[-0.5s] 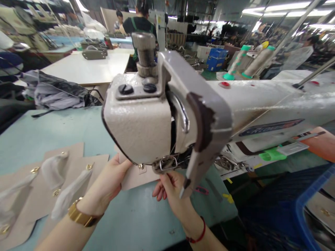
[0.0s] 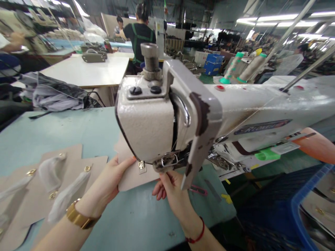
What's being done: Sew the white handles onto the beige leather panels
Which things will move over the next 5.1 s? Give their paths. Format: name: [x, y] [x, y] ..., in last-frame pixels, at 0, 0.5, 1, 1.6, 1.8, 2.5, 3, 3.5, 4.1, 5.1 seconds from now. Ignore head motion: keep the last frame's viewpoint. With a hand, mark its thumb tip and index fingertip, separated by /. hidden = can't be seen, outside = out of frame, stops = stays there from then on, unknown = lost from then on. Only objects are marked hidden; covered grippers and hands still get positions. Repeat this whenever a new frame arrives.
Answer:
beige leather panel with white handle: [136, 166] [135, 164] [132, 164] [128, 163] [124, 167] [135, 198] [136, 193] [136, 193] [136, 193] [117, 199]
beige leather panel with white handle: [128, 169] [128, 169] [128, 169] [128, 169] [128, 169] [128, 169] [128, 169] [62, 169] hidden hidden
pink thread snips: [198, 189] [198, 189] [198, 189] [198, 189] [198, 189] [198, 189] [192, 186] [171, 187] [199, 197] [196, 185]
left hand: [138, 156]/[138, 152] [143, 175]/[139, 185] [141, 170]/[136, 181] [142, 174]/[137, 183] [145, 179]/[141, 193] [167, 192]/[167, 205] [134, 164]/[133, 153] [52, 162]/[45, 155] unknown
right hand: [161, 169]/[157, 190] [160, 173]/[152, 183] [159, 167]/[150, 184] [155, 168]/[146, 184] [156, 169]/[151, 186] [163, 170]/[169, 189] [199, 189]/[194, 186] [172, 190]/[171, 186] [197, 196]/[193, 198] [162, 181]/[166, 196]

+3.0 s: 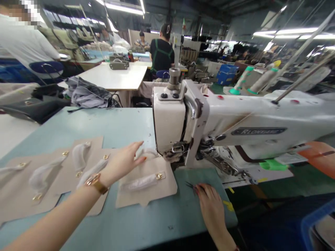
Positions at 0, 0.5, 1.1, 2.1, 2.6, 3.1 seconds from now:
beige leather panel with white handle: [146, 183] [146, 183] [146, 183] [129, 183] [131, 181] [129, 177]
beige leather panel with white handle: [147, 153] [109, 143] hidden hidden hidden hidden
pink thread snips: [195, 188] [175, 182] [200, 197] [198, 183] stops
left hand: [145, 157]/[145, 148] [94, 142]/[88, 137] unknown
right hand: [201, 192]/[197, 188] [176, 184]/[175, 181] [198, 196]/[194, 199] [168, 174]/[170, 189] [169, 170]/[171, 186] [168, 176]/[163, 189]

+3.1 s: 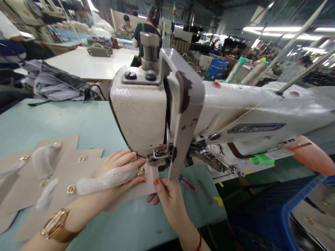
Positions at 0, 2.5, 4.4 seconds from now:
beige leather panel with white handle: [107, 183] [123, 162] [120, 188]
left hand: [143, 176]/[144, 162] [135, 167]/[131, 164] [151, 161]/[147, 176]
right hand: [155, 179]/[149, 193] [153, 163]/[149, 176] [155, 200]/[150, 207]

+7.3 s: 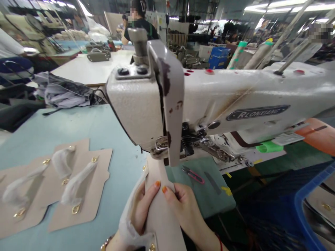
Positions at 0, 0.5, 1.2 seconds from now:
beige leather panel with white handle: [156, 208] [158, 198] [152, 182]
left hand: [159, 180]/[160, 172] [157, 166]/[161, 163] [155, 150]/[159, 149]
right hand: [165, 187]/[170, 203] [162, 174]/[167, 186] [158, 161]/[163, 174]

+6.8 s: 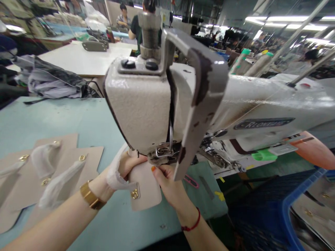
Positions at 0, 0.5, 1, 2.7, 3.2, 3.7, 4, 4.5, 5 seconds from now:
beige leather panel with white handle: [142, 178] [144, 176] [143, 177] [145, 174] [140, 171] [140, 172] [140, 172] [138, 165] [133, 160]
right hand: [152, 167]/[152, 180] [153, 167]/[155, 180] [155, 170]/[153, 180] [160, 166]/[158, 177] [156, 169]/[152, 183] [157, 179]/[153, 196] [156, 182]/[156, 196] [157, 191]/[153, 195] [159, 202]/[155, 205]

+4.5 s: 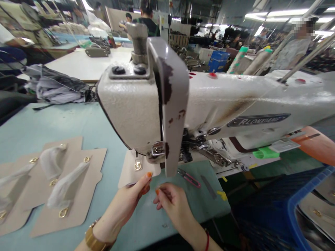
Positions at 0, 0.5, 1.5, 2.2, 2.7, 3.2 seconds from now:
beige leather panel with white handle: [139, 165] [134, 160] [134, 165] [121, 160] [110, 173] [109, 180]
left hand: [150, 174]/[145, 186] [148, 165]/[143, 174] [127, 177]/[129, 172] unknown
right hand: [158, 190]/[155, 195] [161, 201]/[157, 204] [157, 173]/[150, 175] [147, 165]/[145, 180] [153, 169]/[153, 183] [155, 170]/[154, 183]

